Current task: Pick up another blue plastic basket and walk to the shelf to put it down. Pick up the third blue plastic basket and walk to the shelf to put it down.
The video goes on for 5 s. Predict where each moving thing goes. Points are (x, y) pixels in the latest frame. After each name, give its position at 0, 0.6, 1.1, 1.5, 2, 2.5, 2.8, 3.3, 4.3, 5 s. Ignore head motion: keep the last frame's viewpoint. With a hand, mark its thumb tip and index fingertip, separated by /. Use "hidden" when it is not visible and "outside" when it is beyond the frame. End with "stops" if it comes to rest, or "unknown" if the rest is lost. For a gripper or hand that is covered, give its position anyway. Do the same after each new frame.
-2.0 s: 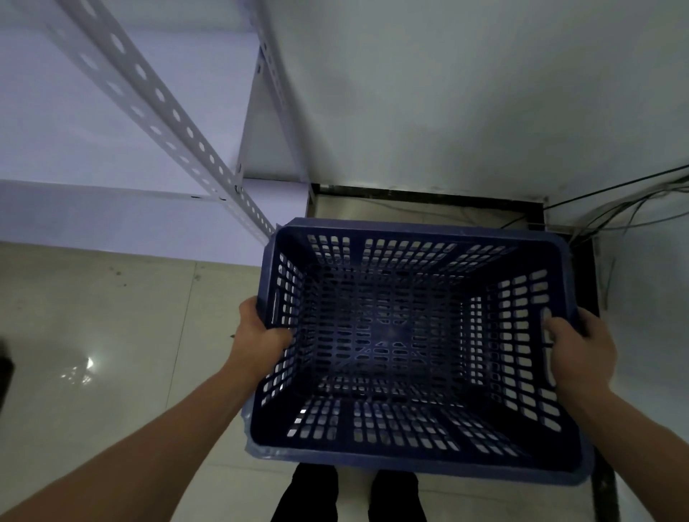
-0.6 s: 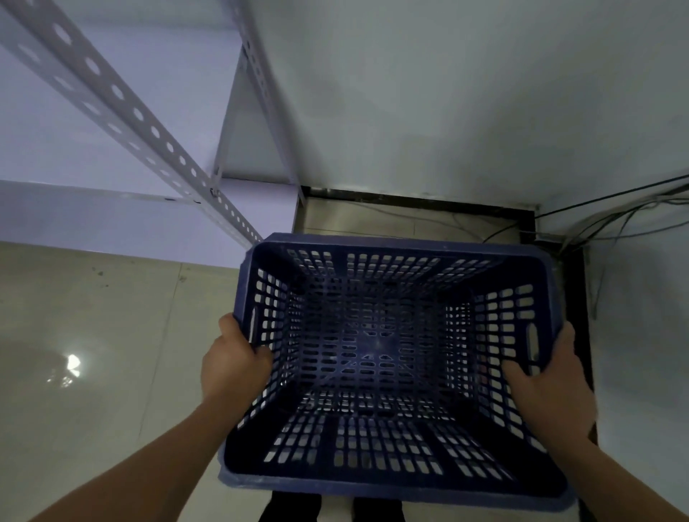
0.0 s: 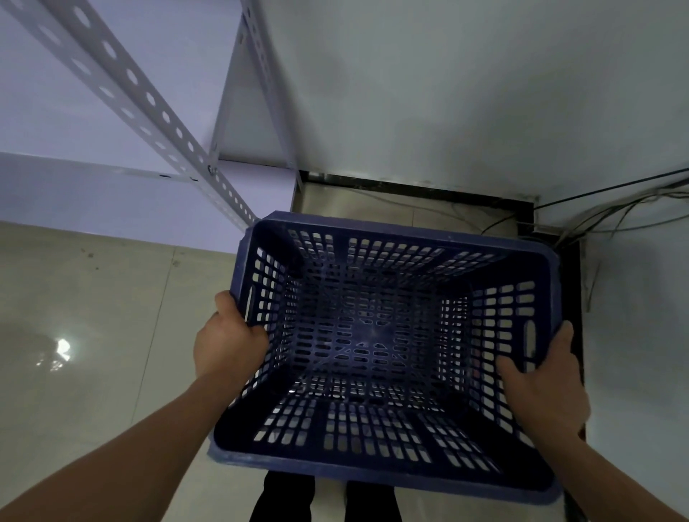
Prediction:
blue plastic basket: (388, 353) (388, 353) (404, 411) (404, 411) (404, 411) (404, 411) (404, 411) (404, 411) hidden hidden
left hand: (250, 330)/(236, 311) (259, 347)/(225, 278) (244, 378)/(206, 258) (225, 448)/(171, 253) outside unknown
right hand: (499, 357)/(566, 323) (496, 365)/(570, 321) (531, 385)/(615, 289) (581, 480)/outside unknown

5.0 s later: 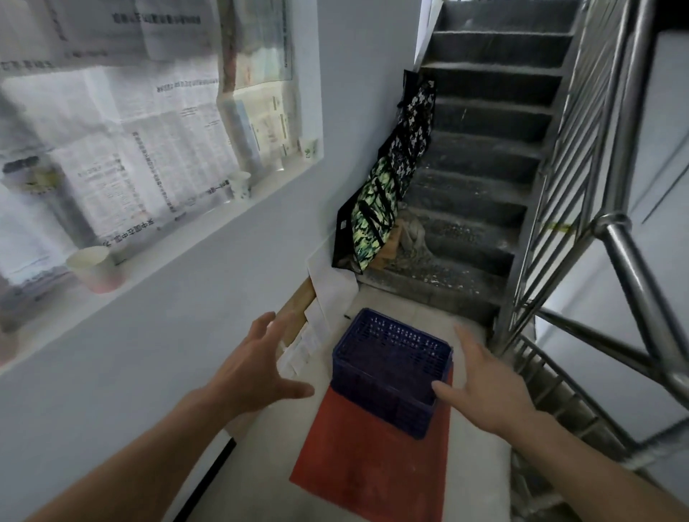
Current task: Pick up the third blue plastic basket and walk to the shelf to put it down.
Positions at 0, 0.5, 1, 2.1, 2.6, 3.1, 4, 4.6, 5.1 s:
blue plastic basket: (390, 369) (390, 369) (390, 369) (390, 369) (390, 362) (389, 371) (394, 347) (387, 369) (387, 365)
left hand: (317, 393)/(295, 309) (335, 296)/(328, 252) (371, 263)/(363, 230) (384, 292)/(376, 280) (371, 329)/(366, 310) (373, 329)/(355, 318) (344, 304)/(344, 323) (360, 323)/(347, 339) (361, 303)/(347, 316)
right hand: (430, 380)/(456, 319) (416, 308)/(451, 273) (436, 278)/(464, 253) (427, 327)/(445, 314) (421, 349)/(440, 345) (431, 358)/(444, 364) (454, 344)/(445, 360) (427, 354)/(427, 366) (434, 334)/(439, 352)

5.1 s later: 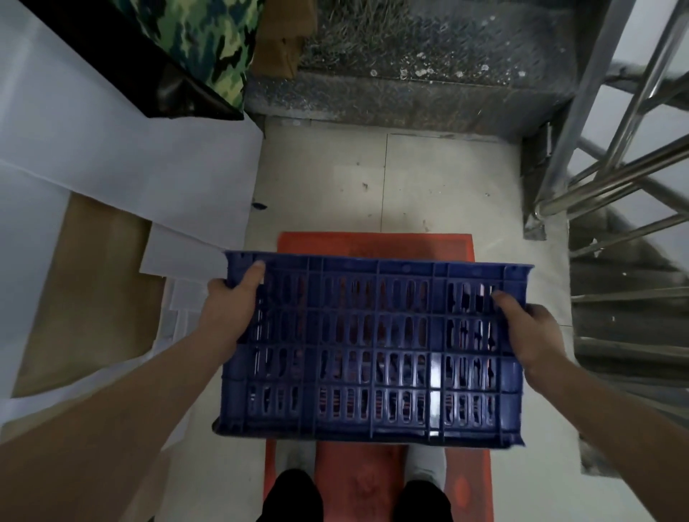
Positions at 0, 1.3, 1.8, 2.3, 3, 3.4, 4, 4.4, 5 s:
blue plastic basket: (374, 350) (380, 289) (378, 326) (373, 331) (357, 342) outside hidden hidden hidden
left hand: (260, 253)/(239, 277) (235, 336)/(248, 318) (262, 356)/(265, 348) (270, 326)/(252, 304) (201, 350)/(195, 316) outside unknown
right hand: (493, 285)/(499, 307) (530, 349)/(515, 329) (485, 362)/(489, 361) (478, 318)/(489, 314) (510, 303)/(532, 281) (677, 257)/outside unknown

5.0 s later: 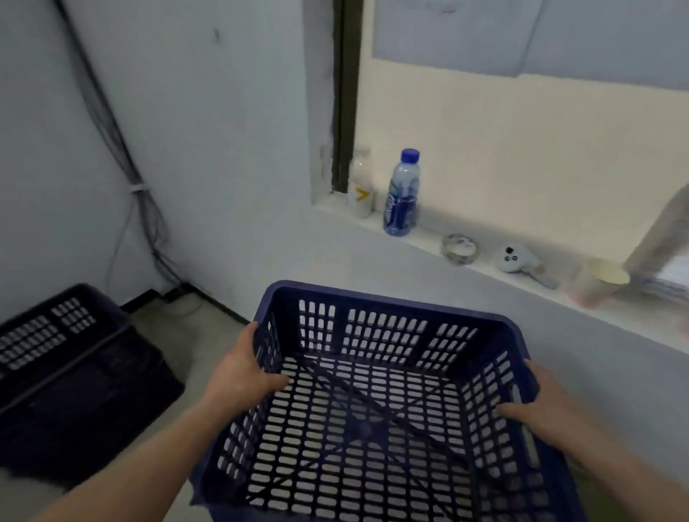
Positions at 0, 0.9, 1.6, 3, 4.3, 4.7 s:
blue plastic basket: (379, 414) (114, 354) outside outside stops
left hand: (289, 377)/(259, 321) outside outside outside outside outside
right hand: (495, 416)/(507, 372) (206, 270)/(215, 239) (69, 245)/(86, 221) (28, 249)/(46, 236) (42, 255)/(52, 238) (32, 249)/(52, 236)

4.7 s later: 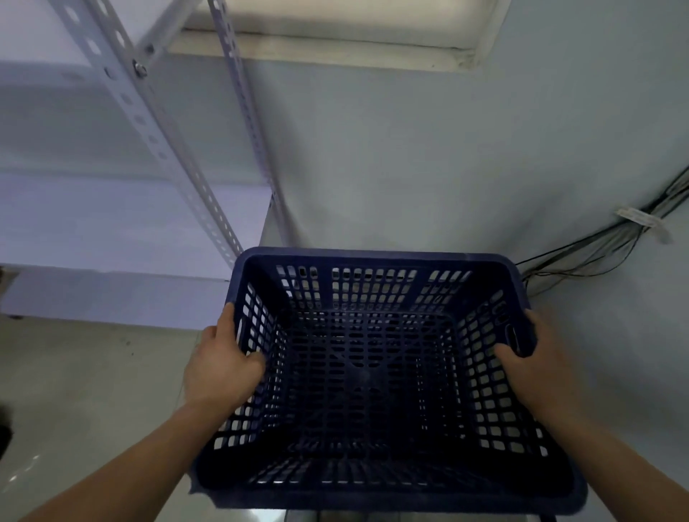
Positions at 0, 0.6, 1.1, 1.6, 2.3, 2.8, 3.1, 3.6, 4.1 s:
blue plastic basket: (379, 377) (379, 367) (374, 370) (374, 370) (376, 374) (379, 375) (378, 380) (379, 391) (379, 391)
left hand: (255, 353)/(233, 302) (257, 352)/(230, 297) (254, 349)/(228, 292) (256, 351)/(229, 294) (257, 353)/(230, 295) (257, 357)/(231, 298) (263, 366)/(233, 294) (225, 407)/(177, 307) outside
right hand: (493, 342)/(519, 312) (491, 341)/(517, 302) (477, 360)/(521, 319) (486, 355)/(519, 305) (487, 360)/(523, 311) (481, 360)/(523, 314) (474, 369)/(528, 311) (423, 338)/(459, 261) (155, 421)/(190, 266)

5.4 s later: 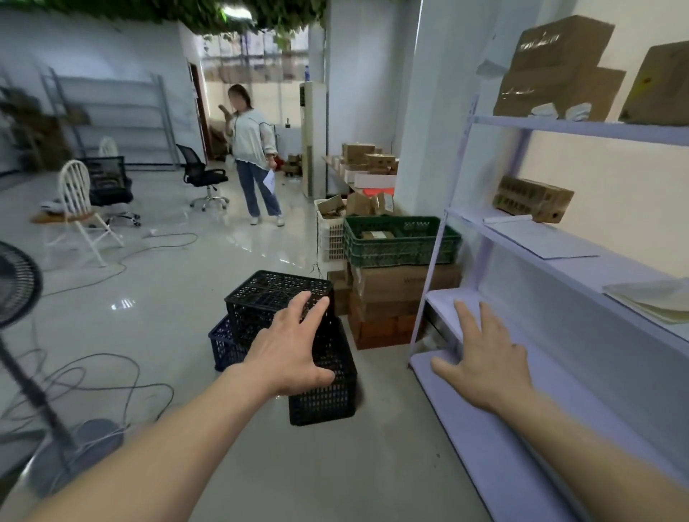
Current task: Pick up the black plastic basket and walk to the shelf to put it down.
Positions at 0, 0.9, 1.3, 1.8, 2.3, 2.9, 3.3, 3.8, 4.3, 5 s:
black plastic basket: (274, 305) (274, 305) (274, 305) (274, 305) (274, 305) (281, 296) (285, 316) (281, 312) (286, 289) (278, 309)
left hand: (333, 372)/(326, 291) (215, 288)/(210, 235) (206, 272)/(200, 231) (237, 246)/(225, 219) (243, 247)/(235, 230) (252, 263)/(248, 258) (259, 280)/(251, 282) (252, 272)/(247, 278) (231, 254)/(241, 269) (230, 280)/(226, 299)
right hand: (429, 352)/(458, 294) (298, 270)/(322, 230) (283, 257)/(304, 226) (292, 242)/(306, 219) (303, 248)/(318, 232) (303, 276)/(323, 270) (309, 292)/(328, 296) (316, 279)/(318, 290) (324, 269)/(324, 282) (307, 278)/(307, 291)

